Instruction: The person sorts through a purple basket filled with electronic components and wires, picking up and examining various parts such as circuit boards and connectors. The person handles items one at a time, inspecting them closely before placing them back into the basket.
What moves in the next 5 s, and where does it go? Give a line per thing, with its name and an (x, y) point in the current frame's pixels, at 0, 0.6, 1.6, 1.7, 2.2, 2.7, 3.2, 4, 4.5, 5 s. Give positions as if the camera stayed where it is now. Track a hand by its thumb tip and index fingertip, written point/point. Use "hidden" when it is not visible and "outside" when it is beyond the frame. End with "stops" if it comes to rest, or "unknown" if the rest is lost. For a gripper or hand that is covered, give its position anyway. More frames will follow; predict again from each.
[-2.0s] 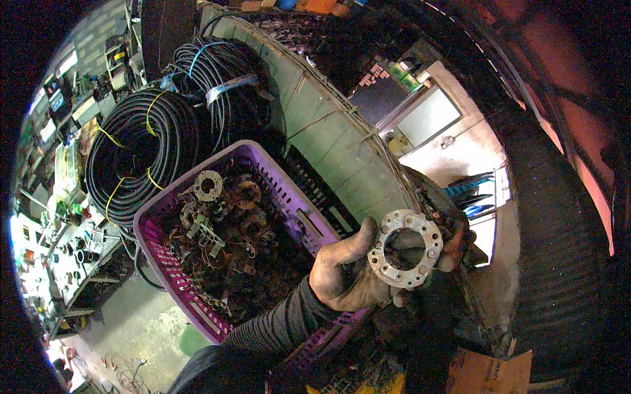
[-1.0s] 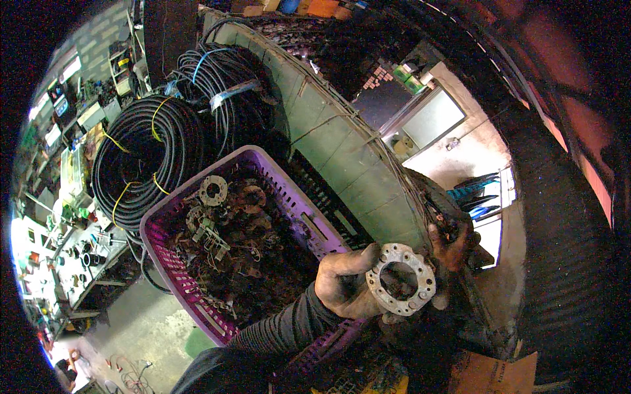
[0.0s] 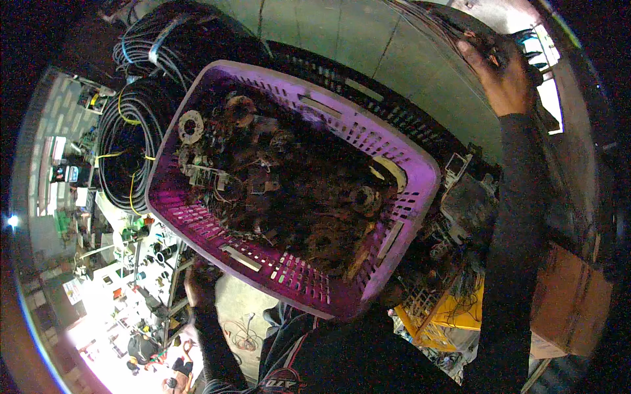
rusty brown ring plate: (264, 141) (264, 141) (264, 141) (264, 141) (264, 141) (247, 142) (254, 169) (232, 197) stops
left hand: (201, 262)/(206, 250) (223, 254)/(228, 244) (195, 272)/(198, 261) (179, 272)/(179, 267) (302, 154)/(305, 137) (291, 167)/(296, 153) (256, 183)/(243, 144) (315, 176)/(315, 161) (297, 180)/(302, 164) (307, 165)/(304, 151)
right hand: (459, 47)/(472, 36) (456, 48)/(505, 43) (454, 50)/(487, 34) (458, 48)/(501, 38) (451, 50)/(490, 38) (451, 50)/(489, 46) (451, 49)/(489, 39) (462, 51)/(476, 32) (451, 53)/(504, 50) (458, 55)/(499, 50)

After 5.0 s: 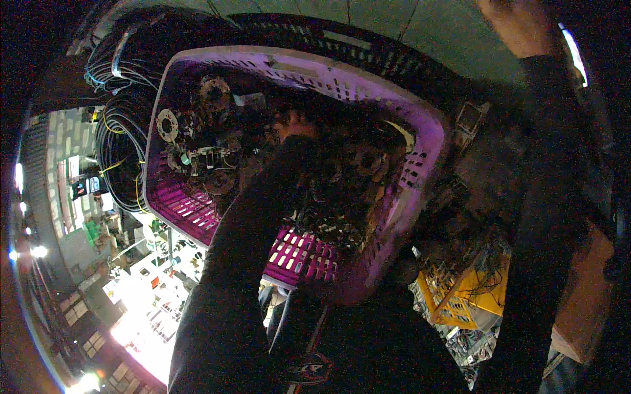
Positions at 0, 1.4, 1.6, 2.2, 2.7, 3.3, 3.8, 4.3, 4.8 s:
tarnished perforated ring plate: hidden hidden hidden hidden (329, 124) hidden hidden hidden (338, 174)
left hand: (313, 130)/(308, 115) (309, 144)/(304, 117) (330, 143)/(312, 135) (299, 133)/(295, 126) (330, 146)/(326, 126) (345, 192)/(348, 171) (325, 144)/(314, 141) (377, 206)/(369, 181) (326, 133)/(313, 121)

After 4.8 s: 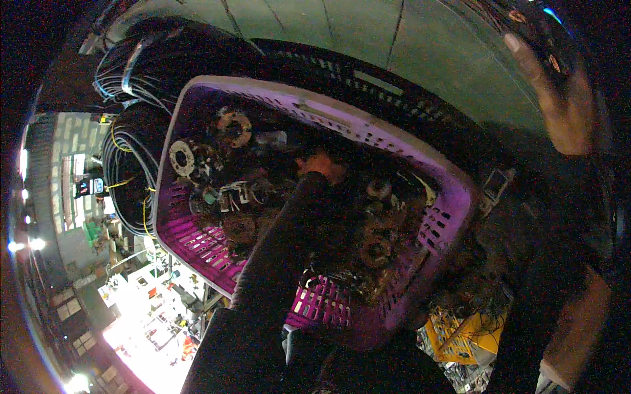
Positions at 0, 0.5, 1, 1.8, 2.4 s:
left hand: (340, 167)/(326, 152) (344, 170)/(331, 161) (382, 226)/(388, 200) (337, 173)/(332, 158) (339, 178)/(332, 166)
right hand: (505, 26)/(507, 0) (514, 43)/(539, 17) (525, 51)/(530, 31) (511, 36)/(537, 13) (486, 50)/(534, 20)

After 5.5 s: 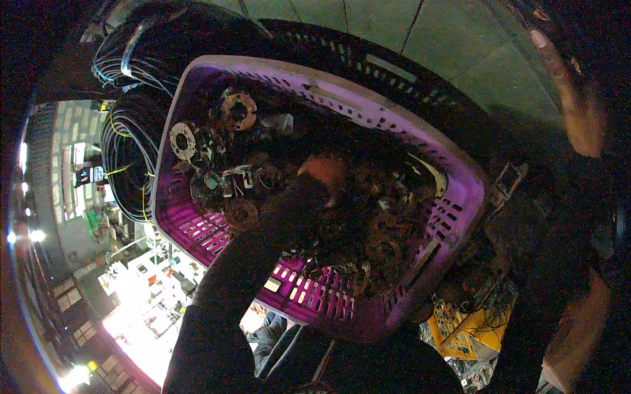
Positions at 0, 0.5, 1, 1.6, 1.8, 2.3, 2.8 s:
round rectifier assembly with terminals: hidden hidden (342, 157) (363, 196) (370, 200) (363, 200) (370, 199)
left hand: (338, 191)/(341, 181) (323, 155)/(323, 146) (334, 153)/(325, 147) (350, 217)/(342, 185) (362, 221)/(356, 190) (306, 193)/(349, 159) (297, 184)/(359, 159)

